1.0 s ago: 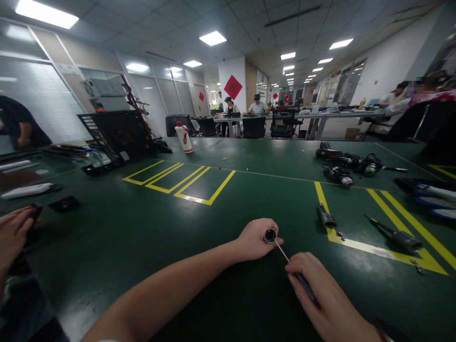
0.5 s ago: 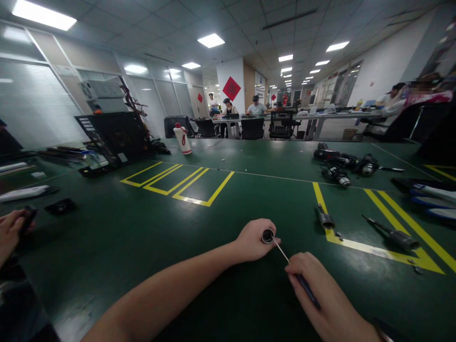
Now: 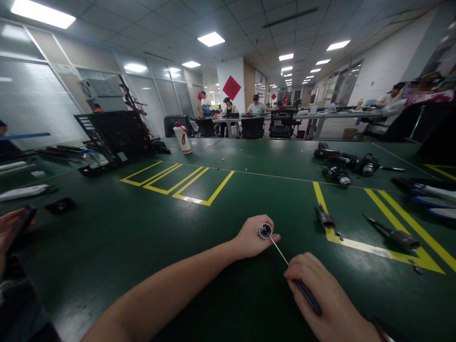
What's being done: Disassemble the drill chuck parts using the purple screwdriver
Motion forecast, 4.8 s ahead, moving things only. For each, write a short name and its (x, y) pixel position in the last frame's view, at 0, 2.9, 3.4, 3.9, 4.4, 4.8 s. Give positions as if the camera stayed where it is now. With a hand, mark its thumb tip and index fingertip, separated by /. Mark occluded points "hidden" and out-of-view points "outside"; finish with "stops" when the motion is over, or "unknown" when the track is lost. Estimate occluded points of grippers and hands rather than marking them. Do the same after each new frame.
purple screwdriver: (297, 277) (404, 215) (393, 220) (390, 222) (347, 219) (328, 231)
dark metal drill chuck: (264, 231) (387, 233) (373, 234) (365, 231) (363, 231) (361, 231)
dark metal drill chuck: (325, 218) (325, 218) (325, 218) (325, 218) (333, 229) (309, 237)
right hand: (296, 285)/(285, 286) (371, 231)/(380, 228) (368, 235)/(376, 232) (364, 236)/(372, 231) (346, 238)/(334, 229) (333, 243)/(321, 241)

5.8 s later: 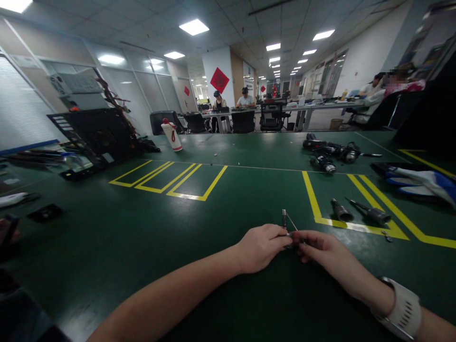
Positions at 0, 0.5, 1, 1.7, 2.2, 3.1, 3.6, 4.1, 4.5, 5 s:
purple screwdriver: (299, 235) (300, 235) (319, 239) (318, 235) (317, 228) (307, 249) (319, 235) (319, 235) (323, 230) (309, 242)
dark metal drill chuck: (286, 225) (276, 218) (270, 201) (274, 211) (274, 212) (275, 219) (274, 216) (274, 216) stops
left hand: (286, 251)/(293, 243) (276, 231)/(278, 224) (268, 204)/(268, 194) (275, 214)/(274, 202) (276, 216)/(273, 202) (279, 220)/(279, 211) (277, 220)/(277, 208) (276, 220)/(275, 206) (276, 219)/(275, 204) (280, 223)/(279, 208)
right hand: (297, 244)/(286, 238) (307, 255)/(287, 234) (317, 225)/(309, 240) (305, 233)/(302, 238) (310, 225)/(304, 227) (300, 252)/(287, 238) (317, 225)/(311, 235) (307, 228)/(307, 240) (314, 227)/(304, 227) (300, 244)/(290, 233)

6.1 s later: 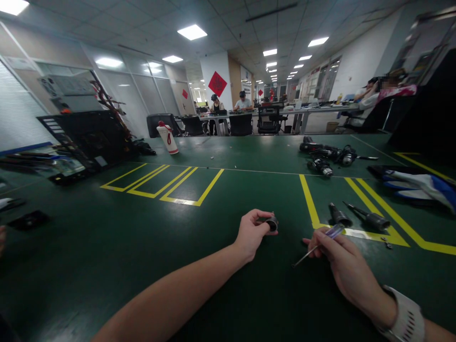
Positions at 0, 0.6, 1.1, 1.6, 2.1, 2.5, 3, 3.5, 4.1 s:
purple screwdriver: (322, 242) (319, 244) (314, 248) (310, 252) (307, 256) (306, 260) (305, 260) (303, 263) (303, 263)
right hand: (315, 230)/(312, 242) (306, 237)/(305, 248) (305, 250)/(295, 240) (300, 254)/(290, 241) (299, 259)/(286, 245) (299, 262)/(286, 247) stops

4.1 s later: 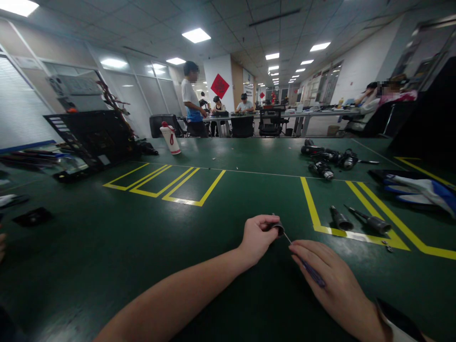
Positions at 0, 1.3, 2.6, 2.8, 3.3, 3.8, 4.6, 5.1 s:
purple screwdriver: (305, 263) (307, 260) (319, 253) (320, 250) (322, 247) (310, 261) (308, 255) (309, 254)
dark metal drill chuck: (276, 229) (276, 229) (268, 215) (267, 215) (271, 228) (273, 233) (271, 231) (269, 228)
left hand: (280, 230)/(280, 219) (281, 229)/(281, 218) (275, 224)/(272, 209) (278, 223)/(272, 210) (287, 239)/(278, 231) (285, 239)/(277, 236) (281, 236)/(275, 235) (278, 235)/(274, 232)
right hand: (299, 261)/(287, 249) (300, 262)/(288, 247) (308, 255)/(299, 249) (311, 250)/(303, 247) (313, 246)/(303, 242) (300, 263)/(291, 254) (296, 257)/(289, 253) (299, 256)/(291, 251)

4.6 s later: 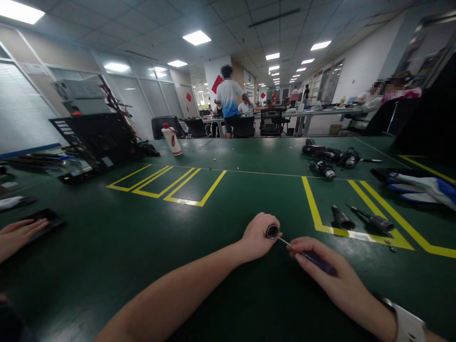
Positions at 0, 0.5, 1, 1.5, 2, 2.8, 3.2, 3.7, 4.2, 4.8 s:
dark metal drill chuck: (271, 231) (269, 228) (270, 229) (271, 231) (271, 230) (270, 229) (273, 232) (277, 240) (270, 228) (274, 234)
right hand: (296, 256)/(289, 252) (299, 255)/(291, 250) (295, 256)/(289, 251) (297, 256)/(288, 250) (298, 259)/(289, 253) (296, 254)/(286, 249) (304, 257)/(293, 253) (302, 258)/(293, 260) (299, 251)/(289, 248) (304, 262)/(293, 255)

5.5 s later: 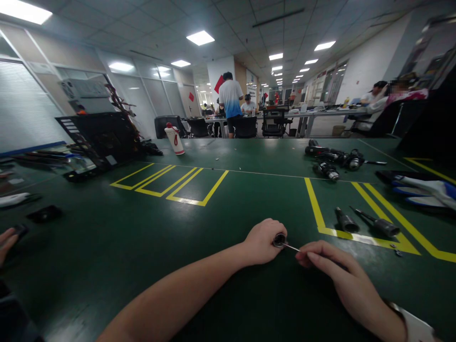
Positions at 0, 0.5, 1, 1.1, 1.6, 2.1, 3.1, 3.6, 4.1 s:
purple screwdriver: (313, 255) (308, 251) (314, 254) (313, 258) (306, 249) (308, 257) (312, 243) (301, 234) (314, 223)
dark metal drill chuck: (279, 239) (273, 232) (282, 246) (283, 248) (277, 237) (278, 239) (291, 248) (295, 254) (319, 232)
left hand: (286, 246)/(283, 243) (285, 240)/(280, 236) (289, 252)/(286, 248) (289, 254)/(288, 248) (290, 247)/(284, 241) (290, 248)/(284, 242) (298, 266)/(300, 236) (304, 277)/(305, 239) (308, 281)/(311, 239)
right hand: (307, 252)/(298, 257) (304, 252)/(296, 251) (313, 252)/(304, 260) (313, 257)/(305, 266) (310, 246)/(300, 249) (308, 257)/(300, 258) (299, 255)/(297, 240) (296, 260)/(289, 246) (313, 235)/(311, 226)

